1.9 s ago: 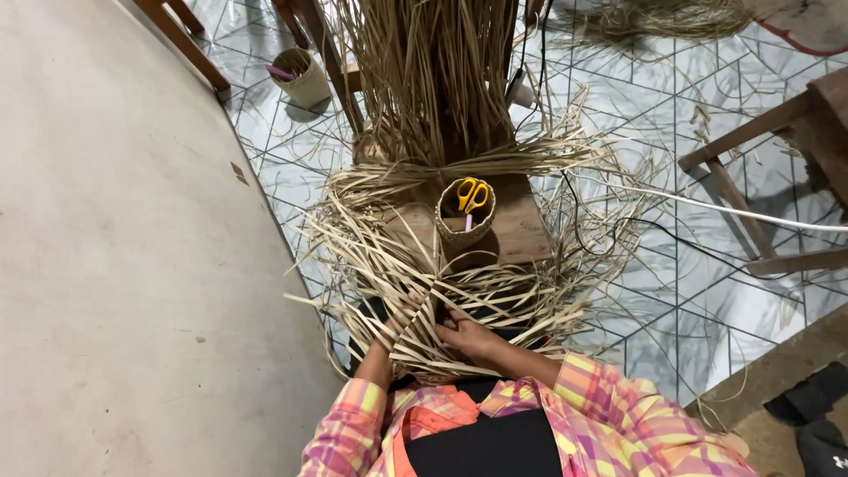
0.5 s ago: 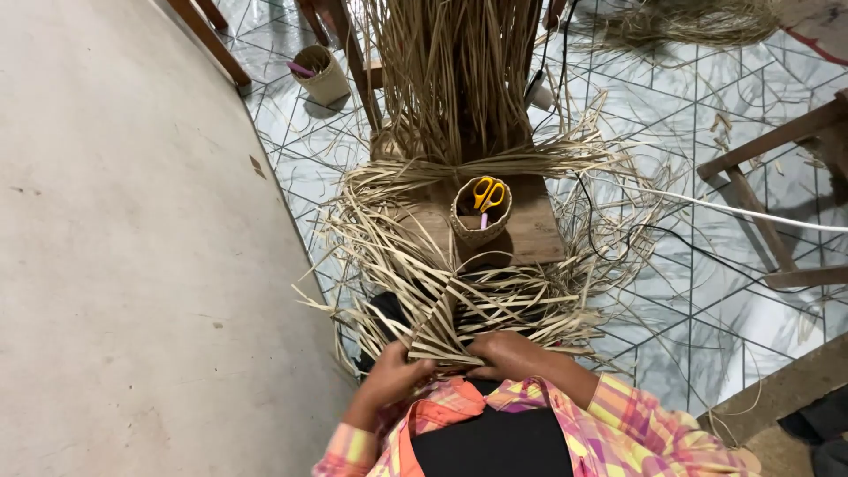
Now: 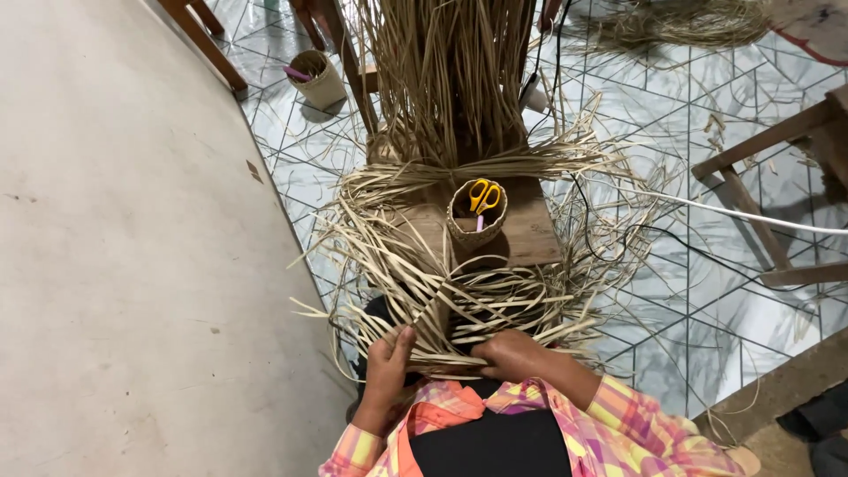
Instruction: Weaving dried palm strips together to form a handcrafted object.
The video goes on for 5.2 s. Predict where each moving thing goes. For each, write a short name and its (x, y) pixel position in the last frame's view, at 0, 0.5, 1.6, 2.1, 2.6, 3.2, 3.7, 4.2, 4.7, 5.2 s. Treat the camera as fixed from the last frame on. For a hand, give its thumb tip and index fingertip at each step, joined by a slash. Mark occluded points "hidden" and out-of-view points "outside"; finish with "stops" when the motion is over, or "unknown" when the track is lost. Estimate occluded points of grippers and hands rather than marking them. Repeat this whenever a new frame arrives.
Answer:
partly woven bunch of dried palm strips: (429, 307) (422, 315) (431, 298) (420, 308) (426, 288) (440, 300) (434, 297) (437, 282) (441, 282) (431, 308)
left hand: (410, 334)/(418, 334) (401, 352)/(410, 352) (338, 338)/(314, 322) (374, 326)/(375, 318) (395, 308)/(408, 297) (377, 289)/(377, 295) (361, 285)/(375, 250) (408, 275)/(412, 272) (295, 252)/(294, 245) (346, 334)/(345, 326)
right hand: (489, 373)/(484, 364) (553, 359)/(537, 330) (445, 385)/(453, 350) (420, 320)/(421, 311) (421, 309)/(422, 303) (426, 326)/(422, 319) (432, 287)/(437, 280) (438, 292)/(447, 294) (438, 300)/(448, 302) (470, 251)/(470, 247)

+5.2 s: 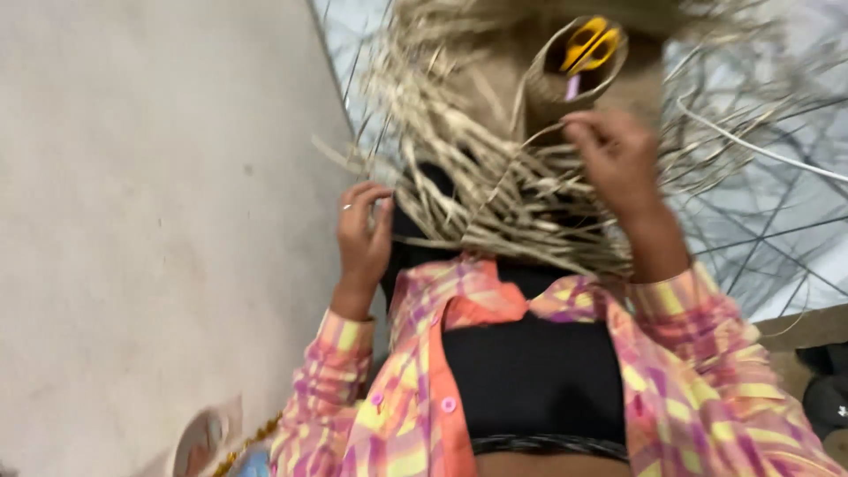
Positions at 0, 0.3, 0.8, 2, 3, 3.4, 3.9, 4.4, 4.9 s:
partly woven bunch of dried palm strips: (493, 192) (492, 187) (496, 178) (491, 171) (502, 177) (498, 176) (498, 175) (504, 177) (492, 179)
left hand: (389, 202)/(390, 193) (424, 227)/(429, 219) (470, 227)/(462, 203) (466, 196)/(471, 175) (384, 160)/(411, 138) (452, 172)/(463, 172) (476, 198)/(467, 192) (387, 130)/(390, 127) (363, 110)/(372, 83)
right hand: (564, 132)/(565, 125) (564, 141)/(561, 131) (546, 159)/(548, 155) (480, 199)/(482, 186) (481, 218)/(474, 202) (496, 195)/(490, 184) (487, 204)/(484, 205) (488, 211)/(485, 215) (489, 172)/(491, 145)

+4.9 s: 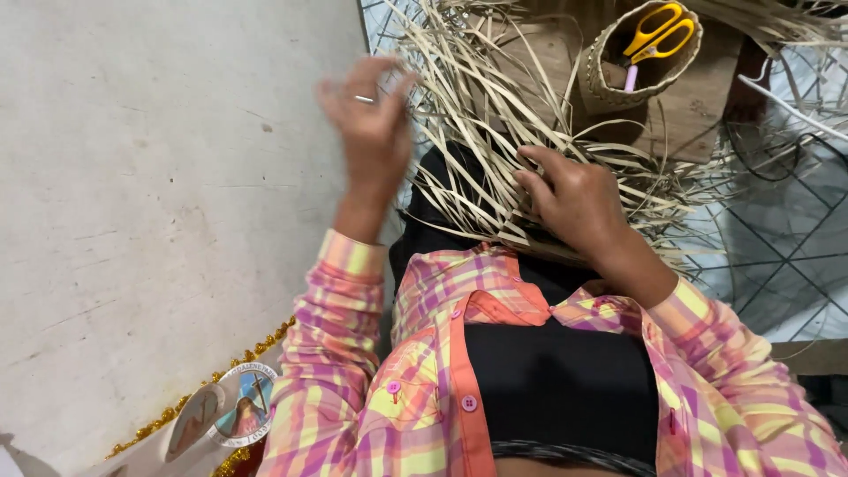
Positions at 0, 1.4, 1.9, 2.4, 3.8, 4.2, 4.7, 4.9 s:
partly woven bunch of dried palm strips: (525, 183) (526, 176) (537, 179) (539, 170) (516, 170) (521, 166) (523, 167) (515, 172)
left hand: (403, 104)/(416, 77) (422, 135)/(428, 134) (457, 147)/(478, 95) (507, 185)/(503, 122) (399, 133)/(368, 123) (476, 214)/(470, 195) stops
right hand: (523, 175)/(527, 149) (530, 194)/(532, 198) (585, 150)/(582, 137) (599, 156)/(599, 140) (567, 212)/(584, 156) (564, 211)/(589, 162) (582, 128)/(577, 124) (559, 140)/(560, 128)

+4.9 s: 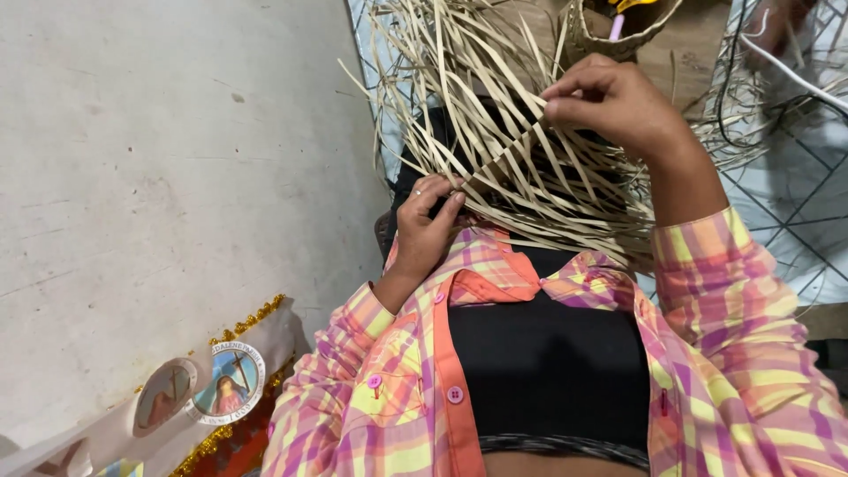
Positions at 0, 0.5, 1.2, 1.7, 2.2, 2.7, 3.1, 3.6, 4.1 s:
left hand: (461, 200)/(460, 183) (455, 194)/(457, 183) (459, 191)/(459, 180) (464, 191)/(463, 178) (468, 185)/(469, 183) (470, 185)/(468, 184) (472, 184)/(472, 188) (481, 183)/(480, 180) (480, 185)/(483, 176)
right hand: (548, 114)/(549, 102) (554, 126)/(552, 116) (549, 126)/(549, 119) (543, 142)/(549, 130) (541, 146)/(542, 135) (543, 147)/(543, 136) (532, 149)/(535, 139) stops

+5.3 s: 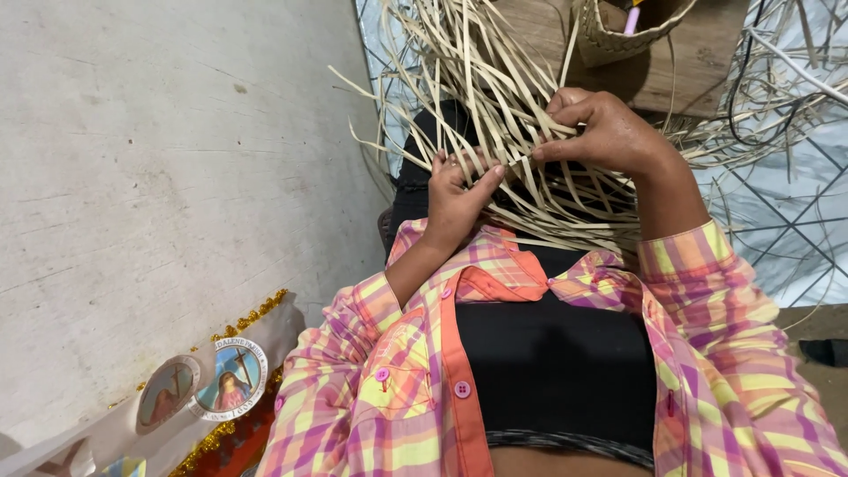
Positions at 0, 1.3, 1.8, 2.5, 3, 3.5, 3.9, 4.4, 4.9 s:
left hand: (501, 174)/(502, 169) (513, 169)/(513, 164) (511, 167)/(514, 159) (511, 169)/(526, 135) (297, 70)/(257, 33) (516, 135)/(514, 108) (412, 74)/(413, 79) (501, 157)/(491, 173) (513, 134)/(505, 138)
right hand: (539, 160)/(550, 151) (536, 160)/(568, 150) (538, 158)/(544, 150) (533, 154)/(527, 144) (517, 155)/(525, 150) (519, 151)/(519, 140) (522, 147)/(524, 152) (519, 139)/(528, 148) (505, 135)/(520, 145)

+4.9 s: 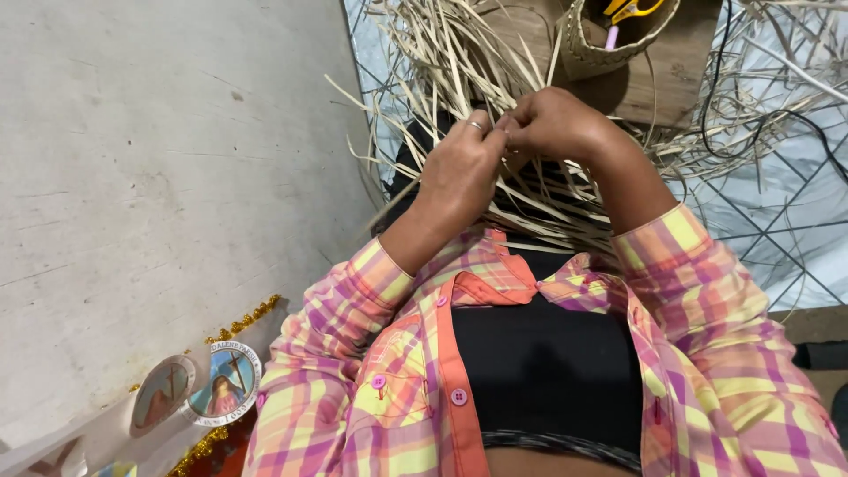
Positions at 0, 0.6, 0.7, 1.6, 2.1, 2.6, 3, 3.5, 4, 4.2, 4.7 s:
partly woven bunch of dried palm strips: (509, 159) (527, 159) (531, 155) (518, 146) (522, 150) (533, 172) (533, 173) (526, 182) (530, 180) stops
left hand: (506, 139)/(498, 143) (519, 179)/(520, 174) (520, 171)/(521, 167) (505, 149)/(503, 147) (505, 150)/(499, 157) (524, 186)/(523, 189) (524, 185)/(528, 186) (524, 183)/(530, 178) (527, 183)/(532, 177) (524, 184)/(532, 178) (522, 191)/(533, 188)
right hand: (498, 140)/(512, 150) (494, 94)/(511, 100) (509, 49)/(521, 50) (543, 135)/(531, 99) (548, 149)/(529, 103) (555, 164)/(528, 127) (551, 157)/(539, 121) (535, 165)/(540, 167) (529, 144)/(536, 139) (531, 141)/(541, 136) (535, 139)/(544, 129)

